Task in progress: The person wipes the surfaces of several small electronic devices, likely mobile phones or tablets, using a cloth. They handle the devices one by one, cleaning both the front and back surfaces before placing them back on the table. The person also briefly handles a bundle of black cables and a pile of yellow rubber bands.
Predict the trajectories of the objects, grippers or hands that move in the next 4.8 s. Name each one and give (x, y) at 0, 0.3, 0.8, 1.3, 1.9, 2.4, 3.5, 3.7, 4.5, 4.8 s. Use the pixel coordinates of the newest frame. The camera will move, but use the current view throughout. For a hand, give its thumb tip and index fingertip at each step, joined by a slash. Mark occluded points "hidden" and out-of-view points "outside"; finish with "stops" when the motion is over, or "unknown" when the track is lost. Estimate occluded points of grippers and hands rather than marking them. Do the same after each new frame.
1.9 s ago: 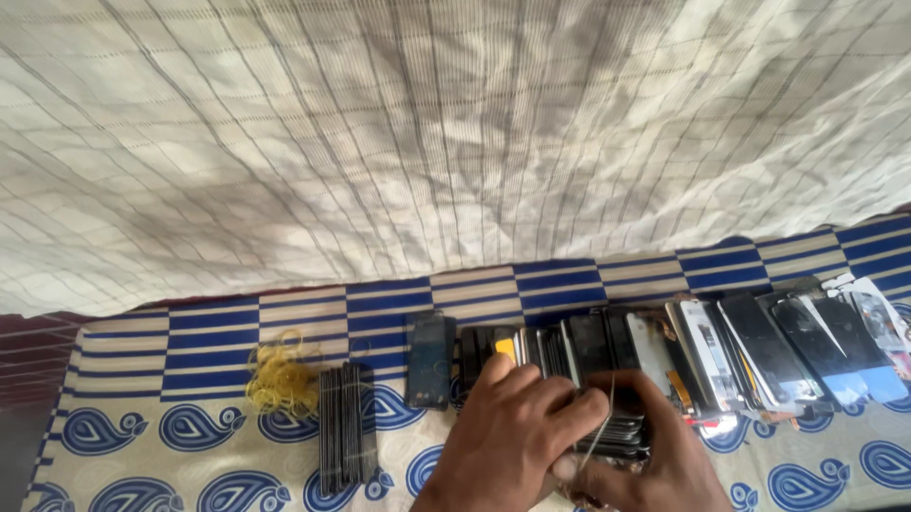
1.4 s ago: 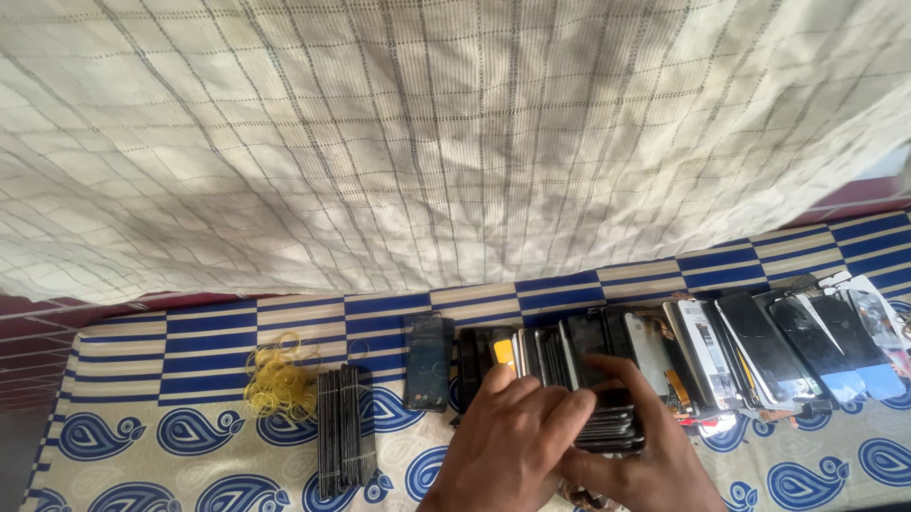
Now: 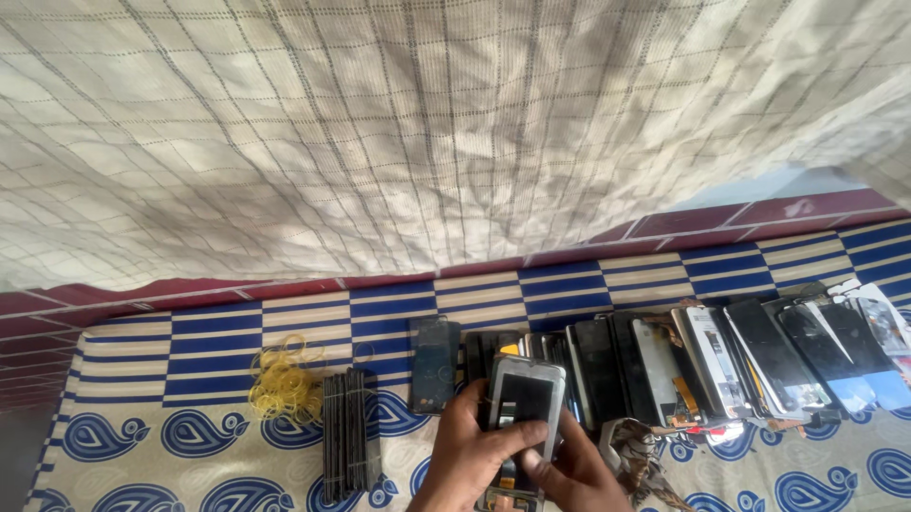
stack of phone screens: (522, 427) (534, 430) (536, 431) (515, 422) (516, 429) (513, 423) (249, 377) (240, 389) (236, 404) (241, 404)
yellow rubber band: hidden hidden (412, 339) (386, 337) stops
left hand: (546, 427)/(524, 397) (517, 391)/(524, 406) (409, 346)/(416, 339) (508, 397)/(493, 378) (515, 432)/(497, 384) (511, 430)/(490, 384) (242, 352)/(234, 342) (229, 365)/(215, 352) (222, 382)/(216, 369) (227, 381)/(218, 369)
right hand: (529, 444)/(544, 398) (536, 443)/(540, 397) (544, 438)/(547, 406) (516, 428)/(525, 393) (504, 456)/(524, 400) (512, 456)/(526, 400) (303, 338)/(302, 336) (303, 335)/(304, 338) (293, 358)/(293, 352) (304, 351)/(301, 351)

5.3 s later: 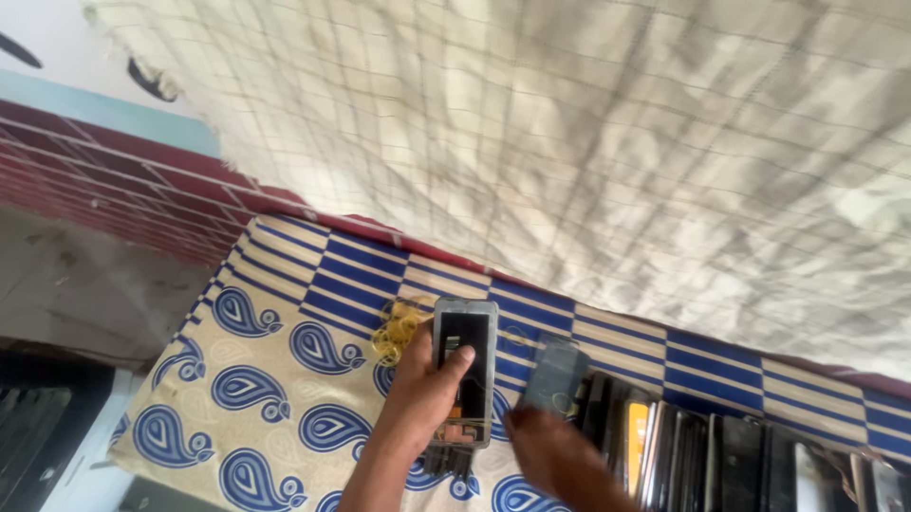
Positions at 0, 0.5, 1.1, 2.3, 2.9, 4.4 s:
stack of phone screens: (463, 371) (531, 410) (569, 494) outside (621, 488) (696, 498)
yellow rubber band: (503, 407) hidden hidden hidden (687, 511) (713, 490)
left hand: (474, 346)/(467, 329) (542, 389)/(534, 360) (590, 497)/(583, 451) outside/(647, 502) (648, 467)/(649, 458) outside/(691, 465)
right hand: (543, 439)/(535, 426) (543, 509)/(523, 483) outside/(655, 427) outside outside/(698, 507) outside/(695, 469)

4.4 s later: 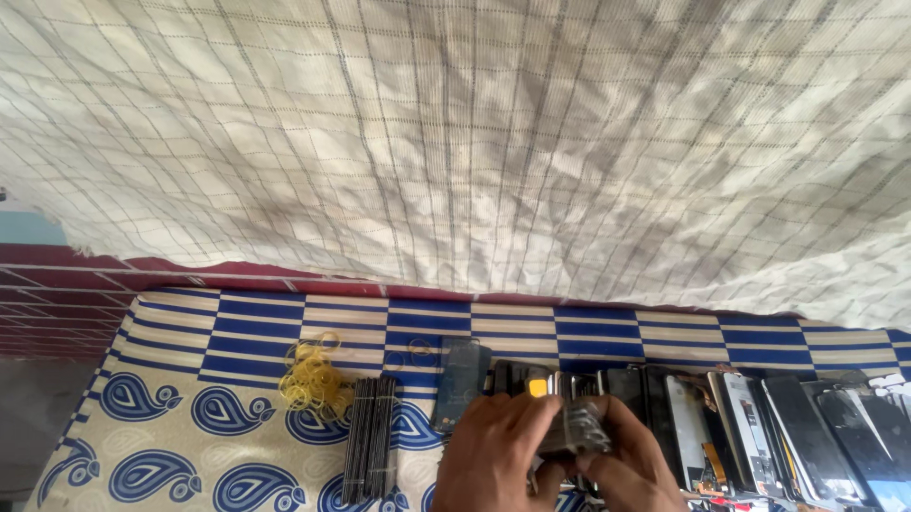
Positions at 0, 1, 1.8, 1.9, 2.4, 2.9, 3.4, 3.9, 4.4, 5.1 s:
stack of phone screens: (569, 432) (550, 446) (559, 447) (557, 443) (550, 437) (538, 432) (460, 427) (292, 419) (322, 422) (339, 420)
yellow rubber band: (581, 421) (549, 398) (529, 387) (528, 385) (509, 378) (517, 394) (451, 387) (298, 378) (327, 390) (344, 392)
left hand: (548, 473)/(553, 405) (536, 445)/(527, 370) (572, 412)/(537, 384) (573, 406)/(536, 376) (546, 401)/(526, 343) (551, 421)/(516, 348) (475, 434)/(446, 396) (306, 417)/(287, 397) (334, 423)/(327, 404) (358, 446)/(347, 404)
right hand: (592, 465)/(574, 409) (549, 476)/(565, 435) (560, 485)/(604, 470) (559, 481)/(600, 467) (582, 482)/(600, 432) (546, 486)/(570, 442) (452, 492)/(491, 429) (402, 461)/(425, 431) (401, 442)/(403, 433) (389, 464)/(402, 414)

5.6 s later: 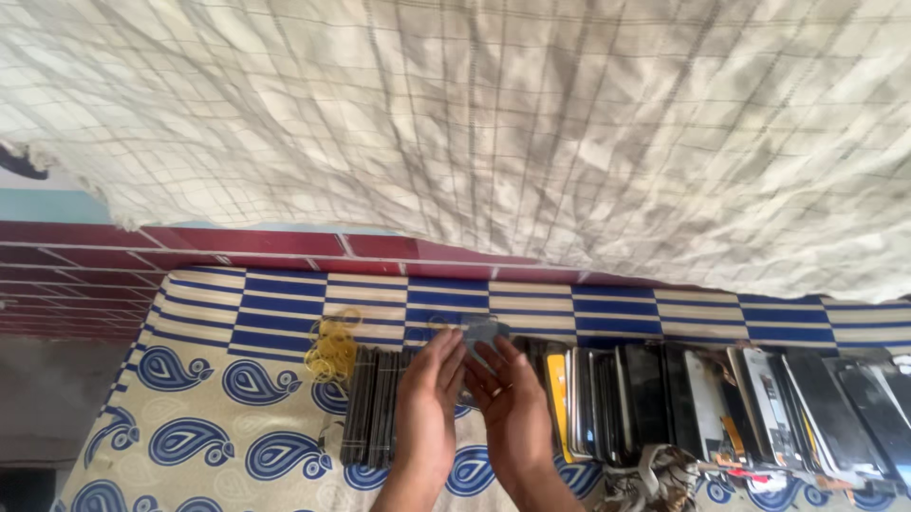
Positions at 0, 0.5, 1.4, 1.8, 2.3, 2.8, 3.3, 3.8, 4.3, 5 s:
brown and white patterned cloth: (652, 481) (652, 481) (652, 481) (652, 481) (678, 496) (789, 424) (793, 430) (753, 425) (776, 433) (783, 432)
black phone screen: (645, 395) (645, 395) (645, 395) (645, 395) (645, 395) (645, 395) (645, 395) (638, 380) (644, 380) (718, 468)
left hand: (429, 348)/(449, 329) (485, 357)/(517, 343) (632, 415)/(627, 325) (662, 401)/(678, 352) (639, 477)/(631, 451) (748, 385)/(726, 353) (754, 438)/(739, 402) (653, 406)/(622, 396) (649, 398)/(647, 376) (694, 396)/(734, 411)
right hand: (523, 356)/(495, 338) (604, 370)/(560, 346) (655, 450)/(649, 443) (710, 421)/(695, 408) (676, 510)/(677, 463) (800, 411)/(767, 382) (775, 436)/(763, 399) (729, 420)/(730, 394) (754, 426)/(755, 392) (770, 451)/(755, 407)

